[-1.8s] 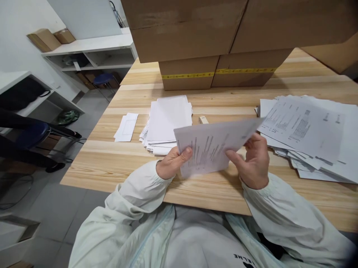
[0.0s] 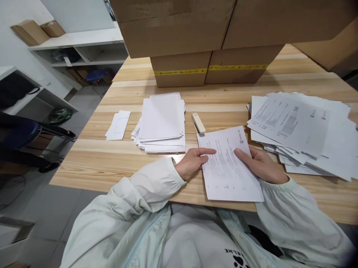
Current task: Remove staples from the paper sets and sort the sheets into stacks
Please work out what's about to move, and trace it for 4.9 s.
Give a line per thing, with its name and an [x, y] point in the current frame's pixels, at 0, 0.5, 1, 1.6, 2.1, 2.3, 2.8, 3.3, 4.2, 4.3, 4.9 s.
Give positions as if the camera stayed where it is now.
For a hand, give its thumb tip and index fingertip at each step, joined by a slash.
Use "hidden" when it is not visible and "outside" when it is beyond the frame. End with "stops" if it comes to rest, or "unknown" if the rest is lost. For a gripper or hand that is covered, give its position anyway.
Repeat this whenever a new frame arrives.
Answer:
white paper set with printed text: [229, 164] [229, 167] [220, 171] [233, 167] [278, 120] [277, 125] stops
left hand: [211, 160]/[218, 153] [211, 160]/[216, 152] [209, 158]/[215, 150] [205, 164]/[220, 166] [169, 135]/[170, 127] [170, 137]/[170, 125] [172, 137]/[170, 122] [173, 137]/[169, 121] [156, 124]/[157, 109] [155, 124]/[157, 107] [172, 137]/[170, 124]
right hand: [233, 150]/[233, 156] [195, 113]/[196, 120] [187, 115]/[187, 119] [238, 172]/[234, 164] [290, 117]/[297, 110] [308, 99]/[318, 86] [175, 113]/[175, 116] [175, 110]/[173, 112] [179, 110]/[178, 111] stops

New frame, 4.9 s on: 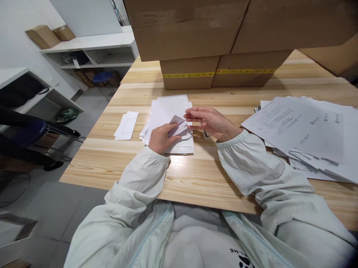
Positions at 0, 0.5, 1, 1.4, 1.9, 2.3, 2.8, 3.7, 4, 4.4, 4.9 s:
blank-backed white paper set: [169, 118] [170, 117] [177, 119] [223, 144] [222, 156] [213, 155] [225, 154] [235, 151] [235, 152] [227, 164] [238, 165]
left hand: [180, 138]/[178, 125] [168, 125]/[172, 124] [190, 145]/[198, 144] [176, 122]/[192, 122] [197, 143]/[200, 142] [196, 142]/[199, 139] [196, 141]/[199, 139] [207, 152]/[211, 148] [209, 151]/[210, 151] [207, 150]/[190, 124] [226, 165]/[224, 160]
right hand: [188, 112]/[187, 113] [188, 110]/[187, 116] [186, 108]/[191, 118] [237, 131]/[231, 138] [250, 140]/[250, 156] [259, 142]/[265, 152] [239, 138]/[250, 157] [226, 157]/[230, 152] [224, 156]/[227, 148] [240, 148]/[243, 164] [242, 148]/[247, 165]

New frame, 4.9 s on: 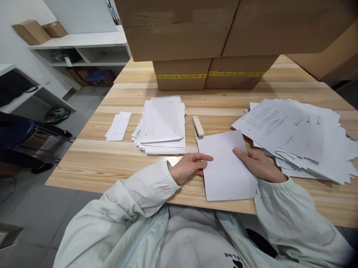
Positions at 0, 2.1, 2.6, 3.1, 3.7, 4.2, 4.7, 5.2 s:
blank-backed white paper set: [227, 165] [300, 113] [284, 129] stops
left hand: [215, 165]/[215, 160] [171, 131]/[177, 126] [169, 137]/[174, 123] [167, 140]/[182, 124] [163, 137]/[179, 122] [158, 125]/[167, 112] [171, 142]/[172, 126] [170, 139]/[171, 125]
right hand: [232, 149]/[236, 164] [322, 110]/[307, 112] [217, 118]/[210, 124] [188, 110]/[184, 110] [190, 110]/[186, 109] [186, 113]/[184, 112] [182, 119]/[180, 116] [183, 118]/[181, 115]

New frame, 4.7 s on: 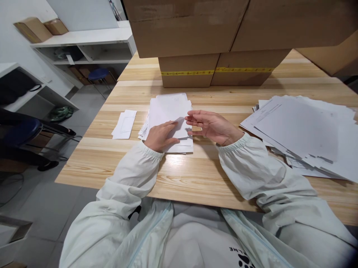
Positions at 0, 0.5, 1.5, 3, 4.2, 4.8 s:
white paper set with round stamp: [169, 115] [169, 116] [170, 116] [168, 118] [216, 126] [213, 161]
left hand: [178, 141]/[178, 125] [177, 138]/[177, 123] [171, 124]/[167, 134] [165, 118]/[167, 122] unknown
right hand: [191, 117]/[189, 114] [192, 116]/[190, 113] [188, 119]/[184, 118] [179, 129]/[180, 135] [234, 124]/[228, 122] [230, 148]/[221, 151]

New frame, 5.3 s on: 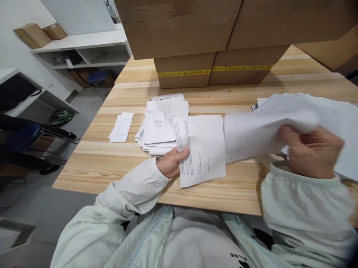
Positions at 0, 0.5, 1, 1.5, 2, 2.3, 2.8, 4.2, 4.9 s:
white paper set with round stamp: [210, 147] [207, 148] [206, 146] [237, 153] [246, 155] [248, 152] [249, 155] [236, 177] [231, 165]
left hand: [192, 149]/[199, 145] [193, 151]/[198, 146] [195, 151]/[203, 145] [210, 157]/[219, 146] [224, 159]/[225, 151] [225, 156]/[224, 151] [232, 159]/[224, 152] [216, 171]/[222, 166] [210, 160]/[215, 154]
right hand: [280, 130]/[275, 127] [266, 132]/[256, 130] [224, 147]/[228, 137] [230, 159]/[234, 155] [233, 162]/[240, 157] [233, 160]/[242, 149] [236, 159]/[246, 150] [237, 157]/[236, 150] [246, 114]/[243, 109]

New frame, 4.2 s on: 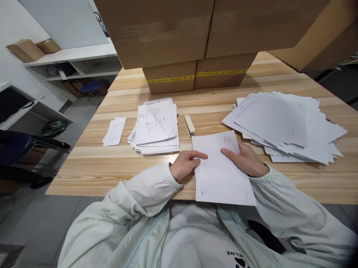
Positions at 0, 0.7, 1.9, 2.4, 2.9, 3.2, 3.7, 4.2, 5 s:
white paper set with round stamp: [221, 168] [216, 158] [214, 172] [280, 98] [270, 120] stops
left hand: [202, 164]/[208, 160] [197, 155]/[202, 149] [195, 162]/[200, 162] [175, 138]/[179, 136] [170, 139]/[167, 136] [170, 139]/[168, 137] [166, 139]/[164, 135] [165, 142]/[164, 136] [161, 135]/[161, 137]
right hand: [220, 150]/[220, 145] [223, 111]/[222, 108] [222, 144]/[222, 134] [277, 112]/[298, 96] [286, 112]/[299, 86] [177, 134]/[173, 133] [171, 138]/[171, 137] [171, 138]/[171, 137] [167, 135]/[170, 133]

